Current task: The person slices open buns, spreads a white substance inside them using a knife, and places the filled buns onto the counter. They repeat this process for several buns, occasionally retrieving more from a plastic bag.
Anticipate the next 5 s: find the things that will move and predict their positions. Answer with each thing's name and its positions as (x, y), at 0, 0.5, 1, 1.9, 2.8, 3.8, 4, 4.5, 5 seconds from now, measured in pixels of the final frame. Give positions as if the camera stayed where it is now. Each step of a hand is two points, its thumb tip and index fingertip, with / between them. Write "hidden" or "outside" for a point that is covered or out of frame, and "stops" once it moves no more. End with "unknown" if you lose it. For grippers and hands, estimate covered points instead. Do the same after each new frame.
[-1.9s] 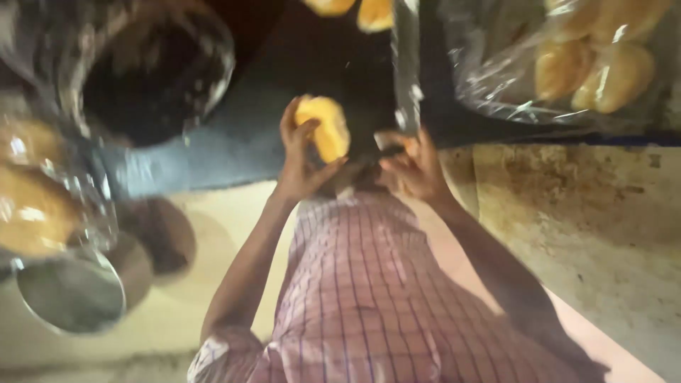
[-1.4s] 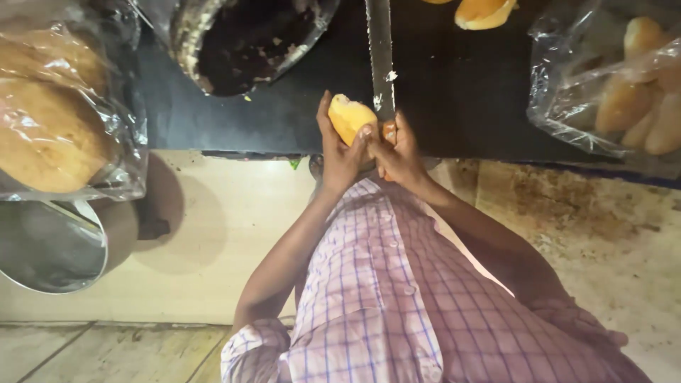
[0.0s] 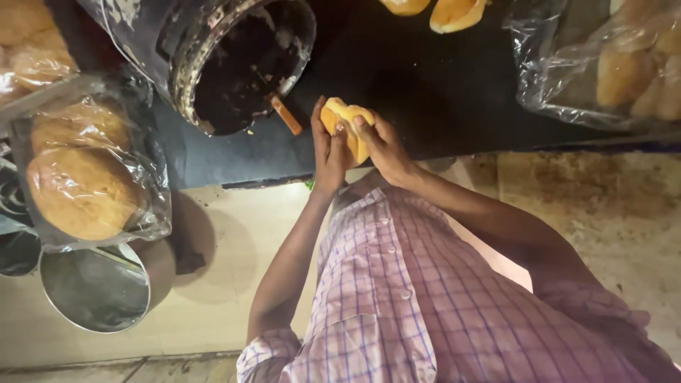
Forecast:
serrated knife with orange handle: (270, 95) (270, 95) (270, 95) (270, 95) (270, 95) hidden hidden (206, 45) (369, 109)
small golden bun: (347, 128) (372, 102) (370, 103) (378, 108) (316, 110) (302, 97) (302, 97) (302, 97) (317, 111)
left hand: (339, 125)/(323, 98) (381, 102)/(341, 80) (363, 109)/(341, 83) (369, 112)/(356, 85) (328, 120)/(292, 106) (250, 165)/(237, 145) (250, 169)/(239, 147) (269, 152)/(259, 134) (336, 131)/(296, 97)
right hand: (359, 119)/(345, 113) (384, 95)/(376, 83) (389, 125)/(385, 88) (391, 131)/(392, 89) (332, 111)/(333, 78) (228, 31)/(228, 30) unknown

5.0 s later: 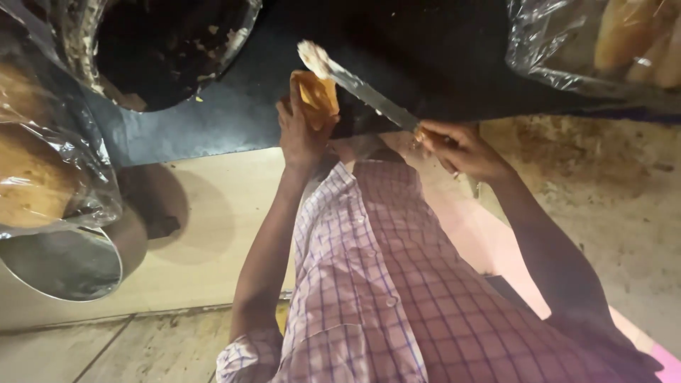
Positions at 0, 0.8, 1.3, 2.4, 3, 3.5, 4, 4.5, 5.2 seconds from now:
serrated knife with orange handle: (378, 102) (371, 102) (392, 120) (448, 57) (492, 21) (598, 48) outside outside outside
small golden bun: (316, 96) (316, 75) (311, 74) (336, 63) outside outside stops
left hand: (337, 120)/(292, 79) (326, 103)/(288, 69) (331, 97)/(287, 69) (365, 75)/(325, 62) outside outside outside outside outside
right hand: (426, 142)/(415, 130) (422, 138)/(408, 119) (467, 151)/(449, 134) (499, 137)/(507, 107) (501, 123)/(525, 92) (546, 134)/(589, 114) (667, 201)/outside outside outside

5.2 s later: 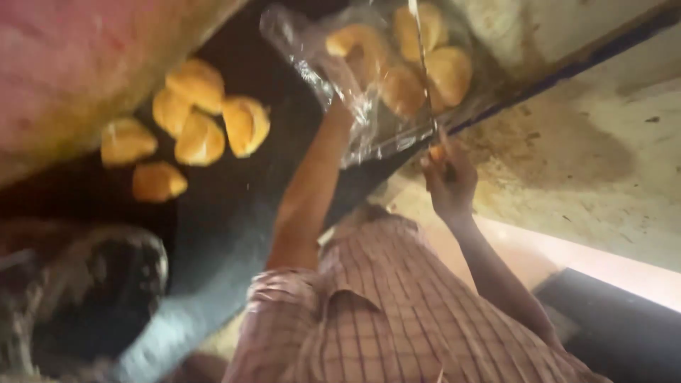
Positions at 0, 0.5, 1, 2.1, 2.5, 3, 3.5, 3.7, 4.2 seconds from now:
serrated knife with orange handle: (428, 85) (252, 192) (218, 236) (223, 228) (218, 226) (211, 221) (189, 234) (180, 248) (154, 256)
large golden bun: (356, 51) (226, 273) (202, 322) (175, 308) (177, 307) (179, 303) (149, 317) (137, 325) (133, 340)
left hand: (370, 58)/(365, 37) (209, 262)/(219, 246) (181, 310)/(210, 276) (194, 288)/(184, 275) (199, 288)/(178, 278) (205, 290)/(177, 275) (175, 311)/(159, 285) (171, 311)/(147, 290) (185, 320)/(143, 296)
right hand: (428, 164)/(435, 146) (281, 255)/(278, 241) (232, 294)/(243, 278) (230, 292)/(243, 282) (230, 293)/(241, 280) (226, 288)/(227, 276) (196, 301)/(197, 282) (182, 314)/(190, 290) (161, 309)/(174, 291)

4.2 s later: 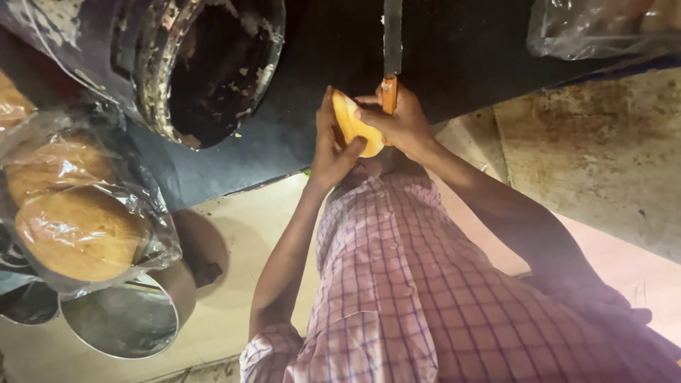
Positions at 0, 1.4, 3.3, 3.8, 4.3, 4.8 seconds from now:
serrated knife with orange handle: (392, 45) (406, 20) hidden (277, 88) (407, 91) (435, 109)
large golden bun: (356, 126) (371, 117) (364, 79) (364, 79) (365, 100) (369, 91)
left hand: (358, 141)/(329, 89) (366, 119)/(329, 100) (191, 124)/(165, 107) (183, 128)/(149, 115) (351, 123)/(325, 100) (362, 94)/(344, 72)
right hand: (357, 114)/(378, 102) (397, 86)/(404, 61) unknown

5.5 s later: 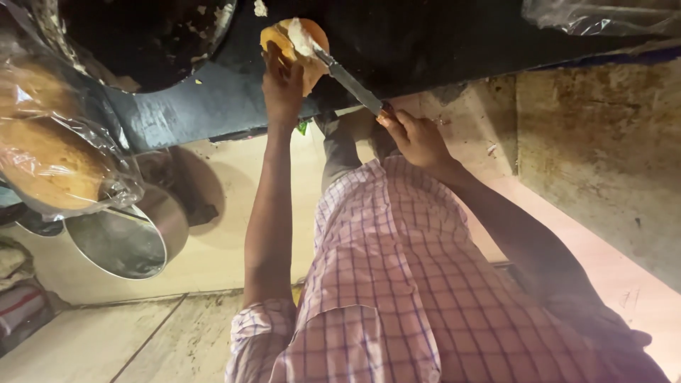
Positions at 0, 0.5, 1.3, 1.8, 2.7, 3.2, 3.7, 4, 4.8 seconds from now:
serrated knife with orange handle: (351, 82) (332, 74) (347, 57) (346, 81) (372, 39) (368, 42) (319, 18) (335, 10) outside
large golden bun: (297, 51) (297, 44) (293, 42) (293, 38) (303, 56) (320, 39) (316, 18) (323, 7) outside
left hand: (297, 64)/(270, 38) (287, 61)/(268, 40) (282, 53)/(266, 35) (290, 50)/(264, 32) (298, 64)/(270, 61) (318, 45)/(299, 23) (286, 12)/outside outside outside
right hand: (387, 121)/(386, 117) (380, 123)/(366, 98) (396, 114)/(384, 85) (397, 123)/(376, 101) (411, 113)/(416, 73) (396, 114)/(400, 85) (344, 94)/(351, 64) (355, 102)/(360, 81) (563, 101)/(562, 71)

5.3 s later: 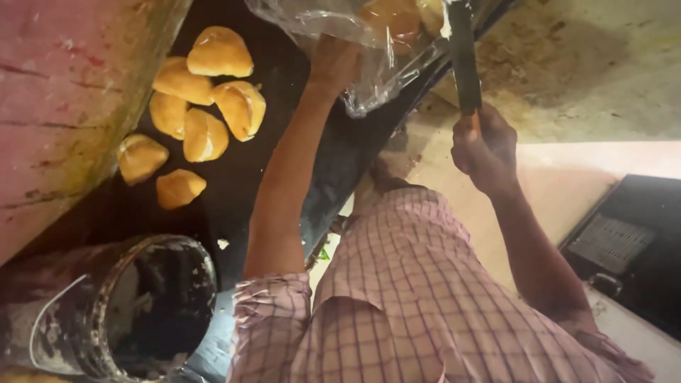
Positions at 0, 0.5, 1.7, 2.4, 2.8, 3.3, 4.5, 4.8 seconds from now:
serrated knife with orange handle: (464, 59) (475, 55) (229, 227) (189, 271) (190, 271) (187, 260) (170, 362) (160, 380)
golden bun: (390, 19) (390, 19) (257, 268) (228, 290) (227, 291) (222, 287) (222, 302) (213, 308)
left hand: (354, 57)/(352, 55) (341, 48)/(339, 45) (217, 306)/(218, 286) (209, 319)/(175, 321) (207, 318)/(186, 302) (201, 309)/(187, 289) (267, 324)/(247, 328) (255, 313)/(239, 311)
right hand: (470, 132)/(465, 105) (475, 132)/(470, 113) (275, 267)/(276, 254) (215, 317)/(224, 304) (208, 320)/(218, 305) (207, 306)/(218, 295) (215, 365)/(204, 352) (228, 296)/(214, 294)

